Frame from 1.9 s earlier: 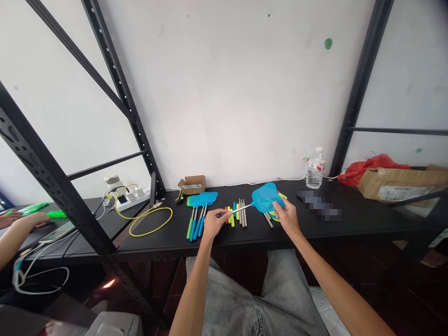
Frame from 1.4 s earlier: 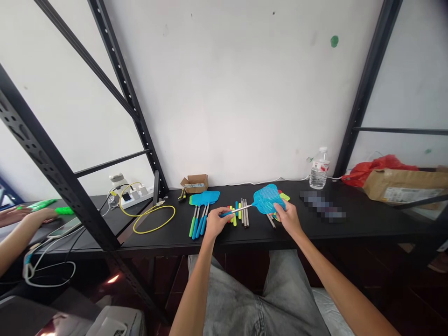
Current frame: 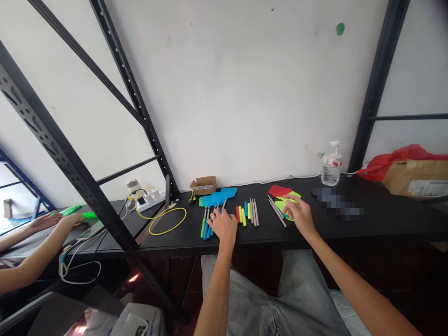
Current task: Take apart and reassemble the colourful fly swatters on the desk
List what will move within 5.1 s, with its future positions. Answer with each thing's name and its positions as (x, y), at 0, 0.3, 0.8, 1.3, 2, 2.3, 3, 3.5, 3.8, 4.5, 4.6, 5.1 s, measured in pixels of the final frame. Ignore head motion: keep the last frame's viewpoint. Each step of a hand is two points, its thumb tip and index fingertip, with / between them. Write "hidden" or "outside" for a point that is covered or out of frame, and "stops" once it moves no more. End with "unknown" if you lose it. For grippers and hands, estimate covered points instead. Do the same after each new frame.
blue swatter handle: (246, 209) (246, 209) (246, 209) (246, 209) (246, 209) (246, 209) (246, 209) (246, 209) (246, 209) (238, 203) stops
metal rod: (256, 212) (256, 212) (256, 212) (256, 212) (256, 212) (256, 212) (256, 212) (256, 212) (258, 213) (266, 201) stops
left hand: (228, 215)/(227, 212) (229, 216)/(230, 217) (232, 213)/(233, 209) (241, 214)/(241, 212) (247, 217)/(246, 213) (247, 217)/(246, 212) (249, 218)/(246, 215) (248, 219)/(244, 218) (247, 218)/(243, 220) (230, 209)/(232, 207) stops
right hand: (287, 201)/(283, 198) (287, 201)/(284, 198) (287, 201)/(283, 198) (284, 209)/(280, 210) (295, 214)/(302, 210) (300, 213)/(305, 206) (304, 209)/(308, 206) (261, 208)/(262, 208) (260, 213)/(261, 212) (263, 201)/(263, 202) (265, 201)/(264, 202) (269, 200)/(269, 203)

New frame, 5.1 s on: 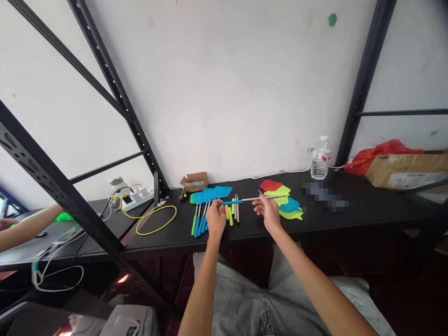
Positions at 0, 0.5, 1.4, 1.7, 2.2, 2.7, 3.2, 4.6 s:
blue swatter handle: (231, 203) (239, 203) (232, 211) (229, 209) (228, 211) (228, 210) (228, 211) (230, 215)
metal rod: (260, 199) (262, 199) (249, 203) (245, 199) (244, 199) (246, 199) (246, 200) (246, 205)
blue swatter head: (291, 205) (291, 205) (291, 205) (291, 205) (285, 207) (291, 179) (272, 189) (267, 193)
left hand: (221, 206)/(224, 203) (227, 205)/(230, 204) (238, 209)/(239, 207) (234, 207)/(236, 203) (234, 207)/(236, 204) (234, 207)/(237, 205) (234, 208)/(237, 205) (239, 211)/(239, 209)
right hand: (261, 195)/(260, 198) (256, 197)/(255, 200) (248, 202)/(245, 203) (276, 200)/(284, 196) (288, 206)/(295, 202) (296, 182)/(300, 181) (277, 192)/(280, 190) (270, 198)/(272, 197)

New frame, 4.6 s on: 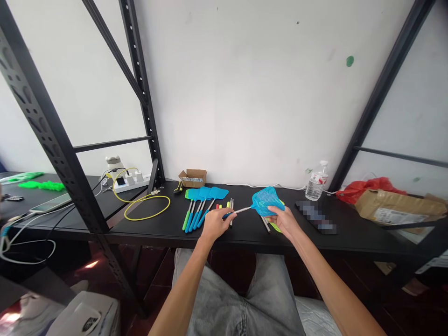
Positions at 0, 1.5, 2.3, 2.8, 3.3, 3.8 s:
blue swatter handle: (227, 216) (192, 221) (197, 220) stops
metal rod: (244, 209) (205, 202) hidden hidden hidden hidden
blue swatter head: (267, 202) (212, 191) stops
left hand: (235, 214)/(235, 212) (205, 209)/(205, 209) (224, 209)/(220, 209) (229, 215)/(223, 218) (231, 216)/(224, 220) (229, 213)/(223, 218)
right hand: (267, 208)/(269, 207) (296, 213)/(292, 213) (295, 214)/(291, 214) (294, 215)/(290, 215) (283, 215)/(279, 215) (237, 215)/(239, 213)

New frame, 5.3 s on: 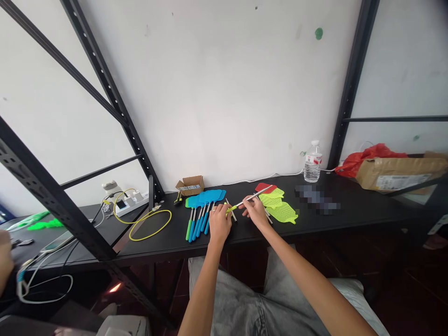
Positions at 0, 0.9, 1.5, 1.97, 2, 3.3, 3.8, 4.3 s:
metal rod: (255, 195) (249, 198) (245, 200) (244, 200) (245, 200) (243, 200) (242, 202) (239, 203)
right hand: (244, 199)/(244, 201) (241, 201)/(238, 202) (245, 198)/(244, 204) (246, 197)/(242, 198) (246, 197)/(242, 198) (246, 197)/(244, 203) (243, 200)/(244, 208) (283, 208)/(287, 201)

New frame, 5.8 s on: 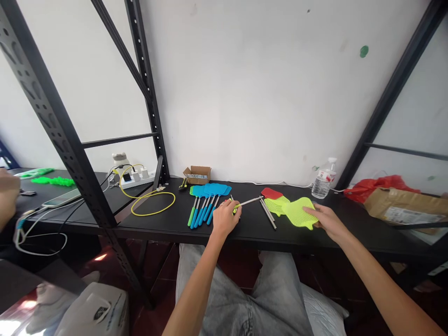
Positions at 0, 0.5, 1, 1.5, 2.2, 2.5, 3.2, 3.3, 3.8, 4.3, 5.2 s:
yellow swatter head: (302, 213) (279, 195) (281, 196) (282, 197) (281, 197) (281, 197) (277, 197) (277, 196) (275, 198) stops
right hand: (302, 209)/(302, 208) (279, 195)/(281, 195) (280, 201)/(281, 198) (280, 201)/(282, 198) (279, 201)/(281, 200) (280, 201)/(281, 199) (276, 202)/(276, 200) (276, 202)/(275, 200) (273, 203)/(273, 201) (272, 204)/(271, 202) (270, 205)/(269, 205)

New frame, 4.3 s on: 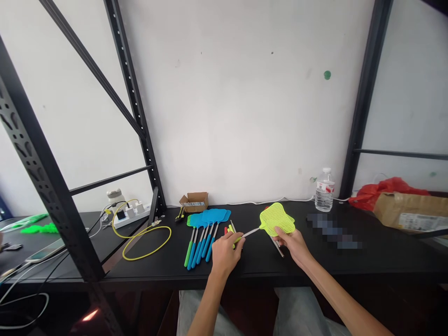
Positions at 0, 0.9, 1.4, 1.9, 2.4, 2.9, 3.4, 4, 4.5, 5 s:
yellow swatter handle: (237, 241) (237, 241) (227, 234) (204, 241) (204, 244) stops
metal rod: (252, 232) (251, 232) (235, 219) (210, 228) stops
yellow swatter head: (277, 220) (275, 220) (248, 199) (215, 215) stops
yellow swatter handle: hidden hidden (236, 233) (236, 233) (236, 233) (236, 233) (236, 233) (238, 235) (241, 234) (247, 234)
metal rod: hidden hidden (275, 233) (275, 233) (275, 233) (275, 233) (275, 233) (268, 231) (264, 227) (278, 228)
left hand: (242, 238)/(244, 235) (241, 239)/(244, 238) (228, 234)/(229, 225) (206, 237)/(207, 239) (212, 240)/(209, 238) (232, 235)/(228, 234) (240, 239)/(235, 238) (241, 241)/(237, 240) (239, 239)/(237, 243) (237, 238)/(238, 237)
right hand: (274, 229)/(274, 226) (273, 230)/(272, 229) (276, 228)/(276, 228) (276, 229)/(275, 229) (276, 229)/(275, 229) (282, 231)/(280, 231) (274, 238)/(275, 235) stops

